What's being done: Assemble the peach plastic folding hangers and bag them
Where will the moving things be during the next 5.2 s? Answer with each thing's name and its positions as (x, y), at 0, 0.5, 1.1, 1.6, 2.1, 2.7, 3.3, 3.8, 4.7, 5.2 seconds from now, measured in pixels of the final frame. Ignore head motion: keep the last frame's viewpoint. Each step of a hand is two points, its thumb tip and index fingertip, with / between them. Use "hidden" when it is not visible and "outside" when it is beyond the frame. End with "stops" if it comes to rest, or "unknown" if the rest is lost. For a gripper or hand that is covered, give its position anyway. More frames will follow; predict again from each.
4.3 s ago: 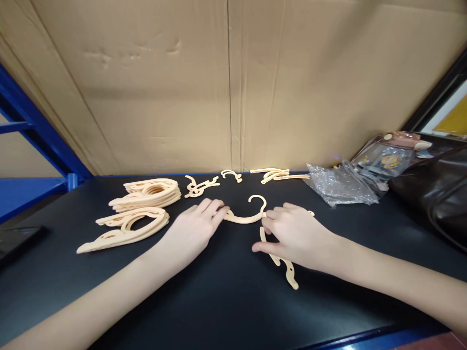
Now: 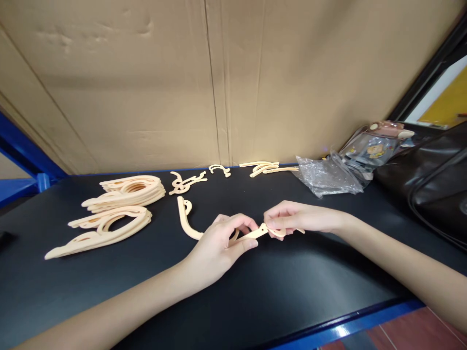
peach folding hanger: (221, 238) (219, 234) (221, 235) (221, 236) (221, 237) (223, 237) (220, 235) (222, 235) (231, 224) (231, 225)
peach hanger end piece: (281, 231) (279, 222) (278, 232) (277, 235) (276, 235) (279, 244) (275, 229) (279, 228) (288, 205) (285, 203)
left hand: (256, 238)/(256, 234) (254, 233)/(255, 232) (254, 235)/(257, 234) (255, 240)/(258, 239) (255, 240)/(258, 240) (254, 246)/(258, 249) (252, 235)/(253, 237) (250, 237)/(252, 240) (242, 227)/(246, 230) (242, 227)/(248, 230)
right hand: (266, 226)/(279, 240) (265, 216)/(278, 230) (264, 226)/(276, 238) (265, 232)/(275, 244) (266, 232)/(281, 244) (268, 247)/(276, 255) (263, 230)/(266, 242) (260, 232)/(269, 241) (277, 213)/(277, 218) (278, 202)/(286, 203)

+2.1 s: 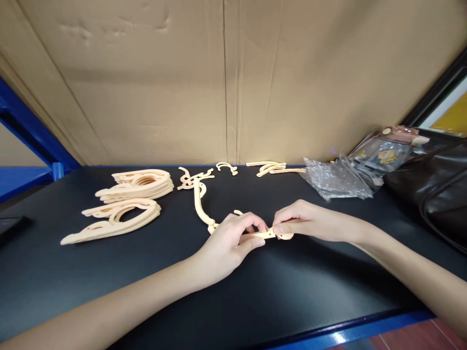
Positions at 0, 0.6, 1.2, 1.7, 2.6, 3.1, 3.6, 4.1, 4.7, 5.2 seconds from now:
peach folding hanger: (229, 233) (231, 234) (228, 231) (230, 231) (239, 221) stops
peach hanger end piece: (285, 234) (288, 243) (283, 228) (287, 228) (296, 205) (293, 203) (273, 202) (263, 222) (271, 211) (272, 213)
left hand: (263, 238)/(266, 238) (262, 243)/(265, 247) (260, 233)/(261, 235) (258, 235)/(259, 238) (250, 224)/(253, 228) (250, 225)/(255, 227) (250, 226)/(256, 216) (250, 225)/(251, 221) (251, 224)/(251, 229) (239, 205)/(228, 202)
right hand: (276, 231)/(289, 243) (277, 245)/(284, 254) (272, 229)/(274, 240) (268, 230)/(277, 240) (285, 213)/(284, 218) (285, 201)/(293, 203) (276, 214)/(267, 200) (271, 228)/(255, 221) (286, 199)/(281, 206) (275, 214)/(274, 214)

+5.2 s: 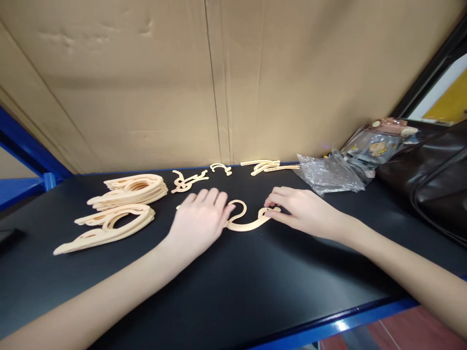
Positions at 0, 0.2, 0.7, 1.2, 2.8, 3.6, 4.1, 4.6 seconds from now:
peach folding hanger: (230, 223) (229, 222) (247, 222) (243, 215) hidden hidden (110, 221) (109, 222)
peach hanger end piece: (265, 212) (264, 213) (252, 204) hidden hidden hidden hidden hidden
left hand: (231, 206)/(221, 204) (213, 198)/(190, 203) (224, 219)/(234, 210) (236, 225)/(243, 197) unknown
right hand: (267, 213)/(267, 213) (266, 227)/(268, 225) (261, 239)/(257, 218) (270, 220)/(248, 210) (262, 225)/(250, 218) (263, 225)/(250, 218) (262, 226)/(250, 217) (259, 223)/(252, 219)

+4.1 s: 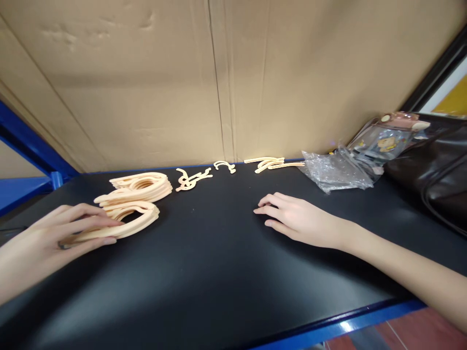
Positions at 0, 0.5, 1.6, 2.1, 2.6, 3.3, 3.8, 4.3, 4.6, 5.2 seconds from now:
peach hanger end piece: (198, 176) (198, 176) (240, 196) (218, 193) (212, 189) (191, 171) stops
peach hanger end piece: hidden hidden (243, 215) (248, 225) (250, 225) (250, 225) (250, 225) (250, 225) (250, 225) (255, 228)
peach hanger end piece: hidden hidden (251, 225) (257, 240) (265, 246) stops
peach hanger hook: hidden hidden hidden hidden hidden (226, 167) (240, 204) (232, 213) (231, 215) (237, 214)
left hand: (112, 239)/(120, 224) (126, 216)/(130, 196) (228, 234)/(241, 211) (218, 213)/(207, 199) (221, 210)/(215, 194) (218, 185)/(212, 165) (239, 222)/(239, 188) (226, 218)/(234, 208) (240, 231)/(237, 209) (246, 274)/(258, 232)
right hand: (269, 223)/(256, 215) (265, 221)/(258, 216) (265, 222)/(246, 204) (260, 228)/(251, 227) (253, 202)/(248, 198) (239, 171)/(236, 170) (254, 216)/(250, 216) (281, 171)/(279, 162) (285, 170)/(281, 169) (277, 172)/(276, 165)

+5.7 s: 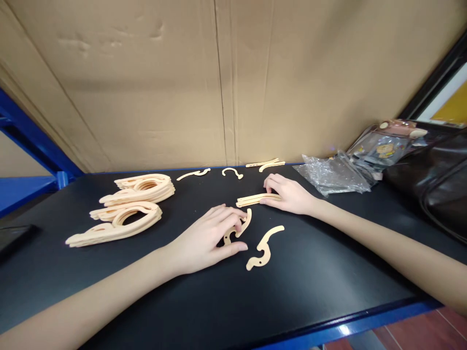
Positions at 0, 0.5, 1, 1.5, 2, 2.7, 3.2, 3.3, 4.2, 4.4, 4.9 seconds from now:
peach hanger end piece: (238, 227) (236, 227) (242, 224) (243, 242) (245, 251) stops
peach hanger hook: (235, 215) (233, 214) (233, 214) (233, 214) (229, 218) (234, 224) (260, 171) (271, 163) (262, 170) (264, 173) (266, 183)
peach slotted hanger arm: (258, 202) (257, 199) (257, 200) (256, 200) (257, 200) (260, 198) (258, 199) (259, 199) (242, 213) (239, 217) (223, 220)
left hand: (245, 246)/(240, 237) (241, 234)/(232, 231) (241, 231)/(239, 222) (248, 258)/(242, 243) (228, 214)/(224, 220) (229, 220)/(234, 223) (240, 238)/(242, 198) (241, 232)/(240, 199) (230, 218)/(234, 203) (236, 225)/(238, 218) (230, 220)/(239, 222)
right hand: (261, 200)/(270, 196) (261, 200)/(259, 190) (261, 199)/(257, 187) (261, 200)/(260, 196) (262, 198)/(258, 192) (247, 248)/(245, 238) (265, 183)/(266, 191) (271, 175)/(273, 181) (262, 186)/(263, 186) (265, 182)/(264, 185) (262, 191)/(267, 193)

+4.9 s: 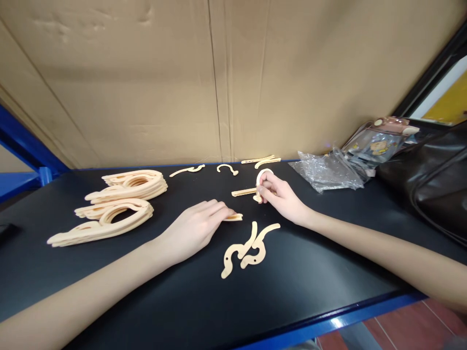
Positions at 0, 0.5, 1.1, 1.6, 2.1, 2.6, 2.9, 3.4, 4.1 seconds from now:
peach hanger hook: (261, 179) (260, 181) (248, 195) (252, 192) (249, 199) (247, 204) stops
peach slotted hanger arm: (217, 217) (205, 216) (202, 218) (206, 222) (207, 222) (208, 227) (206, 226) (208, 227) (209, 228)
left hand: (224, 217)/(233, 219) (231, 220)/(225, 218) (226, 224)/(220, 226) (232, 228)/(227, 227) (233, 231)/(228, 232) (239, 244)/(237, 243) (234, 235)/(226, 234) (237, 240)/(229, 240) (239, 243)/(231, 245)
right hand: (257, 188)/(262, 189) (258, 200)/(263, 195) (255, 202)/(253, 204) (245, 212)/(249, 204) (247, 223)/(256, 212) (243, 229)/(251, 220) (247, 222)/(253, 211) (246, 225)/(248, 211) (247, 226)/(257, 213)

